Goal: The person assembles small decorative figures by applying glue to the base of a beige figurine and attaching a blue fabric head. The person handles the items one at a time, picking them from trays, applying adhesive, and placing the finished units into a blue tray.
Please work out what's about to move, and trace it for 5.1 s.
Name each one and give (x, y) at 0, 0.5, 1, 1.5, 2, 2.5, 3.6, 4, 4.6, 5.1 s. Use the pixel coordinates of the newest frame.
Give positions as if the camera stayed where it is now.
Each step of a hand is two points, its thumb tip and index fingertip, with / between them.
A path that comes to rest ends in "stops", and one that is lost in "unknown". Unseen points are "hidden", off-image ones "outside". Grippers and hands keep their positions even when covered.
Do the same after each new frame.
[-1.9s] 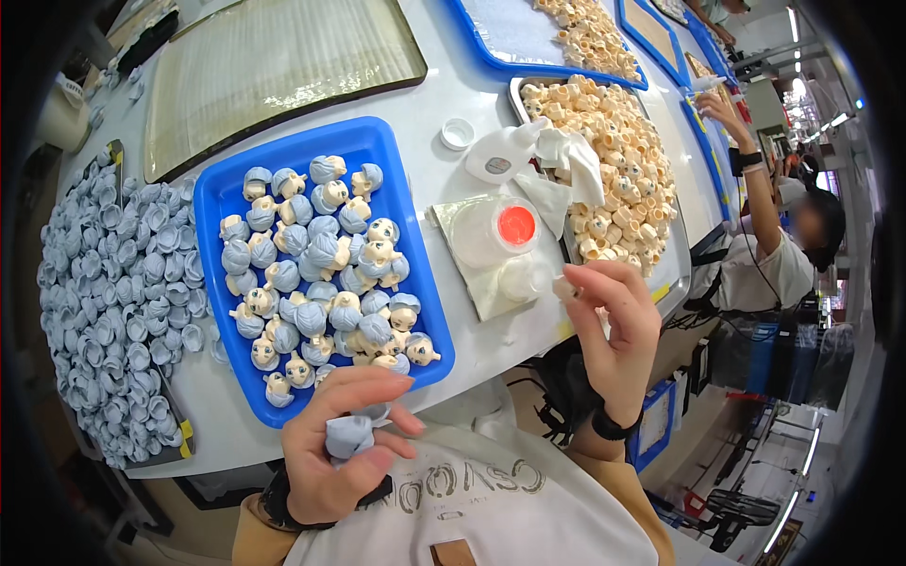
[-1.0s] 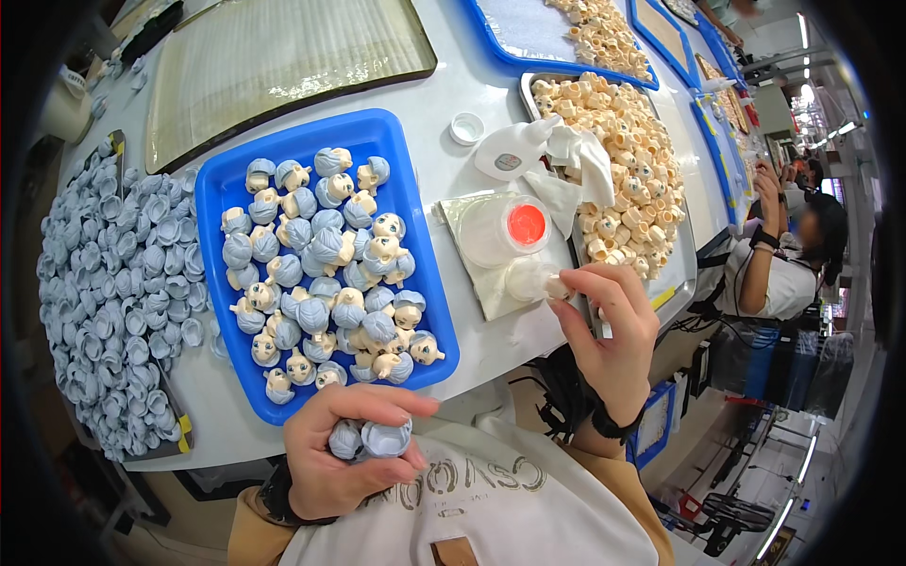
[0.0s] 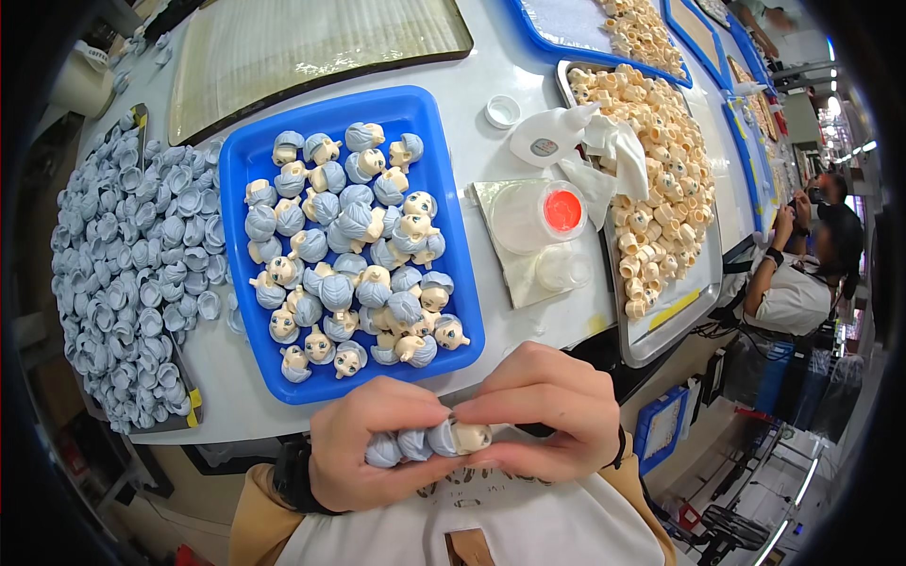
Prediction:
bunch of light blue doll hair pieces: (408, 444) (385, 480) (230, 489) (244, 531) (220, 531) (152, 479) (225, 521) (235, 489) (284, 462) (355, 450)
beige doll head: (470, 437) (437, 481) hidden hidden hidden hidden hidden hidden hidden hidden
left hand: (463, 464)/(436, 407) (405, 508)/(381, 451) (180, 494)/(174, 415) (180, 551)/(238, 539) (141, 536)/(205, 533) (112, 479)/(101, 385) (170, 539)/(206, 457) (176, 492)/(203, 433) (245, 464)/(277, 398) (361, 487)/(356, 381)
right hand: (471, 459)/(472, 406) (442, 526)/(457, 451) (334, 485)/(381, 434) (255, 475)/(269, 405) (259, 468)/(271, 382) (242, 330)/(241, 296) (261, 430)/(240, 435) (359, 473)/(355, 503) (704, 302)/(721, 259) (675, 266)/(689, 250)

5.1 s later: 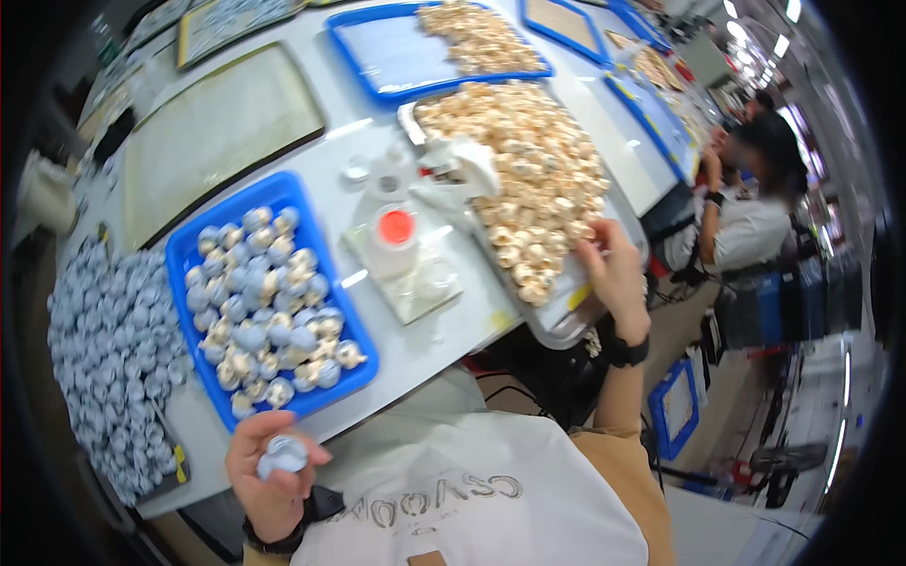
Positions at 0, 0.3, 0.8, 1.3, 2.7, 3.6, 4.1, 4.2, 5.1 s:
bunch of light blue doll hair pieces: (282, 456) (299, 447) (355, 454) (328, 459) (307, 450) (252, 468) (326, 476) stops
beige doll head: (586, 235) hidden hidden hidden (370, 423) (308, 401) (279, 388) stops
beige doll head: hidden hidden hidden hidden hidden hidden (561, 288) (563, 285) (362, 475)
left hand: (278, 476)/(283, 406) (295, 457)/(321, 411) (338, 450)/(369, 420) (350, 457)/(368, 439) (361, 450)/(351, 402) (213, 444)/(243, 436) (303, 455)/(356, 468) (305, 458)/(359, 460) (358, 495)/(380, 452)
right hand: (583, 243)/(592, 222) (588, 257)/(594, 222) (377, 465)/(359, 464) (370, 467)/(333, 441) (382, 446)/(357, 405) (346, 397)/(334, 355) (554, 298)/(562, 276) (569, 297)/(578, 280) (374, 509)/(340, 449)

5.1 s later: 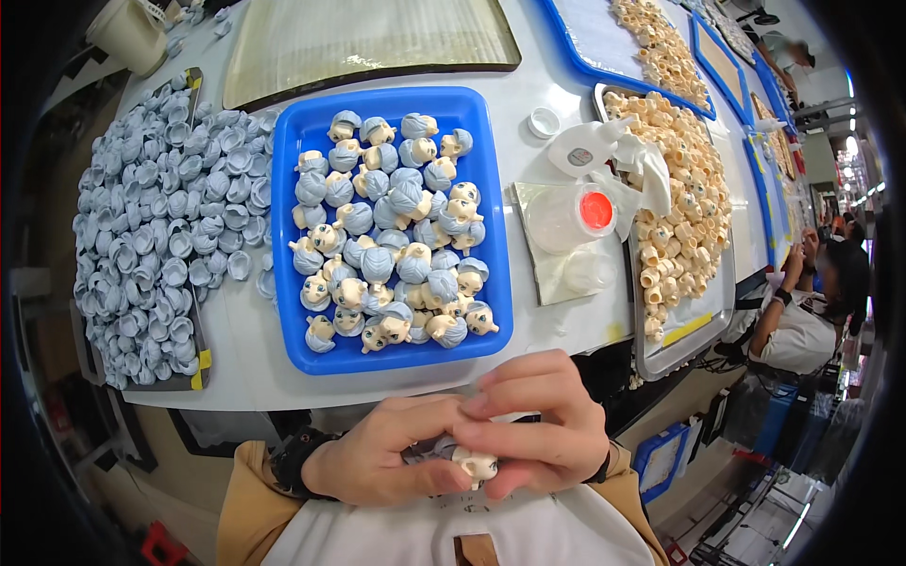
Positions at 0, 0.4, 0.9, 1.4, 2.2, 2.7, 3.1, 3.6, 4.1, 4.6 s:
bunch of light blue doll hair pieces: (429, 451) (433, 432) (421, 441) (473, 413) (440, 398) (452, 401) (410, 409) (414, 422) (418, 435) (437, 435)
beige doll head: (476, 466) (487, 440) (479, 438) (634, 287) (615, 280) (501, 416) (459, 416) hidden hidden hidden
beige doll head: hidden hidden hidden hidden hidden hidden hidden hidden (652, 323) (494, 443)
left hand: (469, 489)/(491, 439) (482, 463)/(487, 424) (473, 458)/(478, 437) (461, 434)/(493, 383) (434, 418)/(446, 357) (450, 419)/(455, 370) (437, 416)/(439, 353) (254, 404)/(258, 333) (440, 462)/(443, 396) (446, 452)/(453, 410)
right hand: (469, 501)/(464, 433) (474, 460)/(486, 417) (481, 451)/(489, 427) (641, 304)/(658, 274) (620, 301)/(636, 278) (517, 423)/(521, 403) (464, 436)/(467, 388) (392, 315)/(411, 259) (657, 342)/(670, 316) (500, 464)/(515, 431)

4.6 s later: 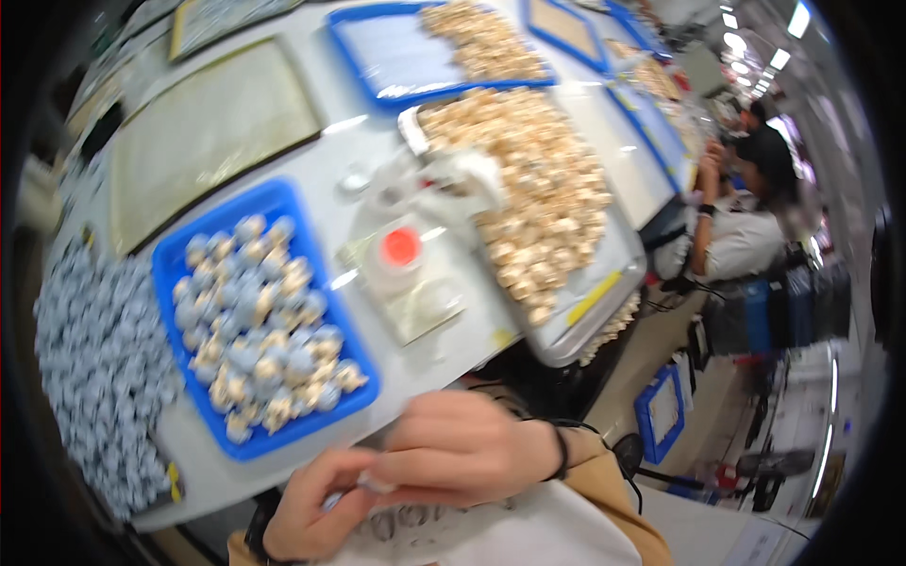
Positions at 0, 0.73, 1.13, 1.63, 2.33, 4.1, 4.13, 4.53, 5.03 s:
bunch of light blue doll hair pieces: (354, 485) hidden hidden (299, 466) (306, 456) (277, 477) (265, 469) (254, 490) (323, 475)
beige doll head: (379, 483) (393, 434) (402, 403) (464, 296) (457, 300) (346, 411) (347, 397) (289, 329) (289, 329)
beige doll head: hidden hidden hidden hidden hidden hidden hidden (509, 323) (541, 308)
left hand: (365, 498)/(362, 461) (315, 466)/(323, 455) (319, 491)/(310, 468) (291, 487)/(295, 437) (319, 478)/(294, 426) (294, 454)/(276, 398) (279, 456)/(255, 395) (239, 505)/(252, 458) (321, 484)/(330, 454)
right hand: (399, 498)/(387, 470) (357, 514)/(327, 492) (411, 421)/(402, 383) (476, 307)/(468, 282) (479, 315)/(476, 293) (347, 429)/(341, 391) (348, 420)/(343, 381) (338, 397)/(316, 342) (546, 321)/(548, 296)

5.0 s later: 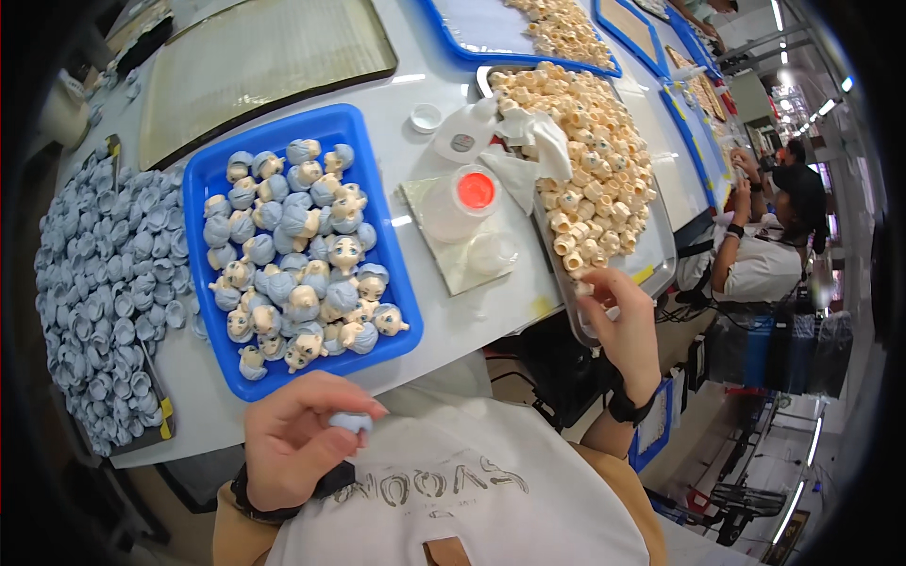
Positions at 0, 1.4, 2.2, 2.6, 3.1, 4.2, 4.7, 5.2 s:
bunch of light blue doll hair pieces: (350, 423) hidden (399, 422) (390, 414) (390, 406) (390, 414) (328, 415) hidden
beige doll head: (583, 289) (405, 438) (517, 253) (524, 256) (428, 425) (394, 410) (328, 411) hidden
left hand: (346, 434)/(360, 401) (394, 453)/(418, 424) (389, 447)/(405, 399) (387, 442)/(390, 392) (380, 435)/(372, 376) (376, 419)/(351, 335) (327, 422)/(316, 350) (236, 418)/(183, 333)
right hand: (585, 303)/(592, 277) (414, 462)/(402, 426) (531, 265)/(531, 239) (530, 273)/(544, 255) (447, 434)/(435, 406) (387, 429)/(383, 384) (404, 478)/(370, 387) unknown

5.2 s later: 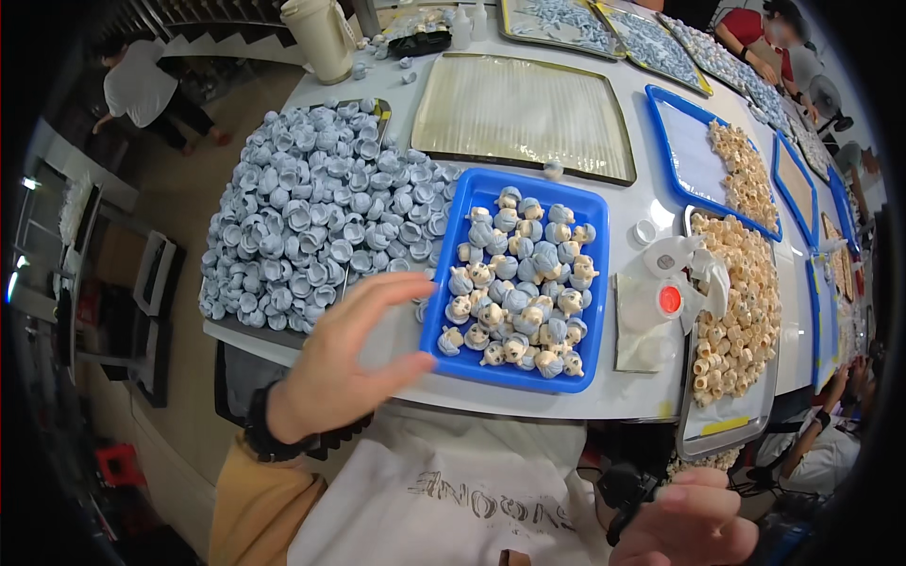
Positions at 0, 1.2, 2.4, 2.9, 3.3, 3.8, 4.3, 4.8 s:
left hand: (421, 366)/(427, 284) (565, 160)/(561, 153) (428, 339)/(445, 268) (436, 303)/(443, 265) (426, 319)/(432, 277) (423, 351)/(425, 280) (426, 330)/(437, 291) (443, 330)/(440, 309)

